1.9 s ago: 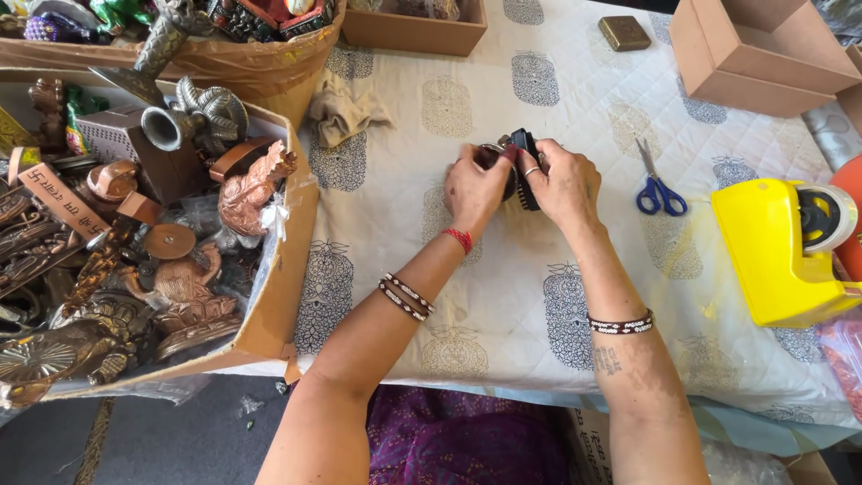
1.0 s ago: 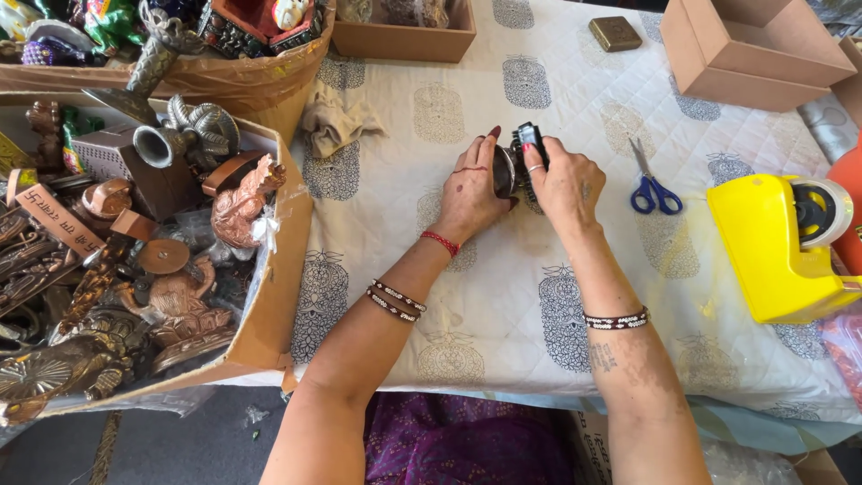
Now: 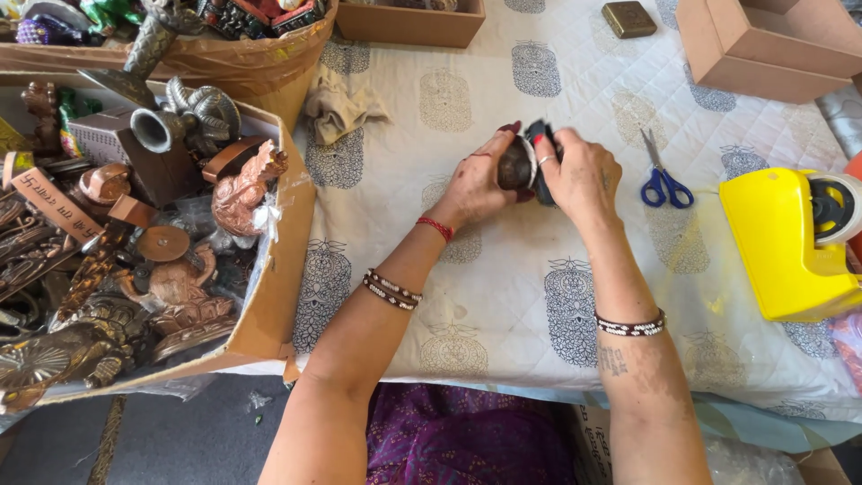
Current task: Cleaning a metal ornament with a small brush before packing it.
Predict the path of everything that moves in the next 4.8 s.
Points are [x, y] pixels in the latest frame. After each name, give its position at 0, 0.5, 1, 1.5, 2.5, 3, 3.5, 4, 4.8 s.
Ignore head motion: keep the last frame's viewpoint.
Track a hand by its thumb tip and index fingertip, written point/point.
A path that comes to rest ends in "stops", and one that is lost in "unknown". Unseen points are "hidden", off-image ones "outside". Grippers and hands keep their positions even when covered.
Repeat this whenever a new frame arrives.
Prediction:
small black brush: [541, 162] [547, 150] [555, 157] [533, 164] [558, 158] [562, 160] [548, 160] [534, 161] [573, 150]
left hand: [529, 199]/[516, 125] [531, 195]/[516, 125] [513, 166]/[509, 128] [520, 146]/[502, 122] [524, 162]/[508, 124] [527, 169]/[506, 125] [525, 182]/[507, 128] [521, 192]/[508, 126] [530, 163]/[472, 125]
right hand: [546, 135]/[560, 141] [546, 133]/[561, 135] [554, 139]/[570, 150] [533, 141]/[546, 148] [551, 140]/[565, 148] [560, 142]/[577, 153] [552, 142]/[563, 154] [540, 140]/[546, 144] [588, 129]/[579, 142]

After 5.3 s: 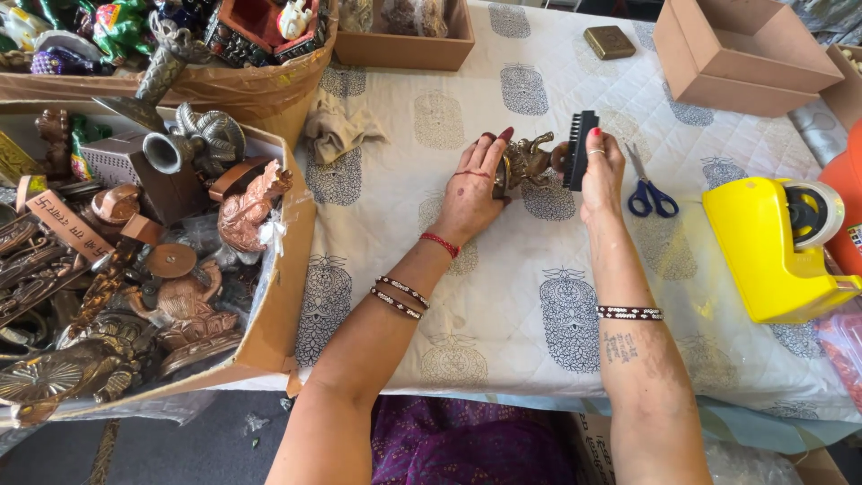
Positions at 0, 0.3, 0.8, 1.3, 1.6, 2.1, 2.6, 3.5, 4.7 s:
small black brush: [579, 150] [583, 142] [534, 183] [558, 156] [558, 157] [556, 156] [562, 157] [576, 156] [542, 179]
bronze figurine with round base: [528, 163] [524, 168] [508, 167] [531, 175] [533, 178] [540, 183] [549, 187] [554, 189] [508, 165]
left hand: [507, 202]/[508, 131] [511, 197]/[503, 137] [513, 198]/[492, 128] [520, 200]/[532, 144] [523, 197]/[532, 139] [531, 196]/[540, 148] [541, 199]/[551, 156] [549, 205]/[568, 164] [499, 167]/[481, 130]
right hand: [600, 124]/[581, 136] [590, 131]/[591, 137] [528, 167]/[537, 159] [554, 140]/[566, 139] [546, 148]/[559, 149] [550, 145]/[561, 146] [555, 143]/[566, 146] [583, 133]/[574, 143] [548, 151]/[555, 162]

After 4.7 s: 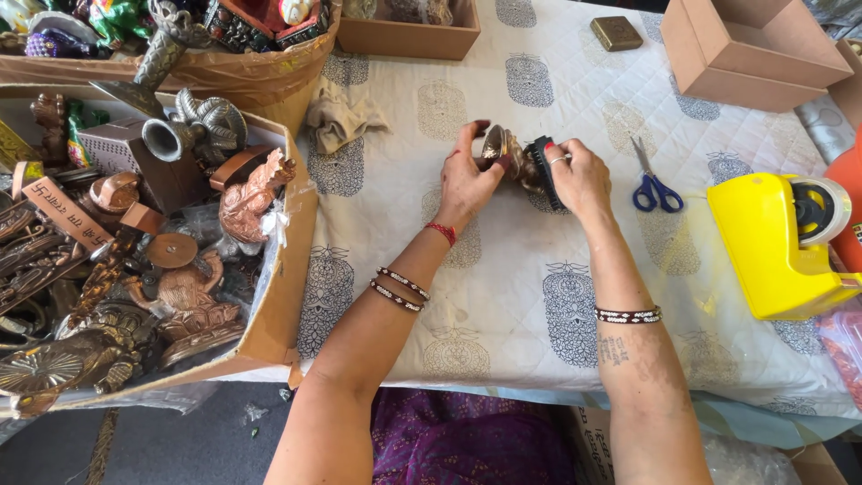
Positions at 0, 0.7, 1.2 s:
small black brush: [545, 172] [528, 166] [549, 172]
left hand: [503, 161]/[485, 122] [504, 153]/[501, 167] [516, 164]/[479, 140]
right hand: [552, 144]/[559, 155] [524, 147]/[545, 142] [554, 147]/[563, 157]

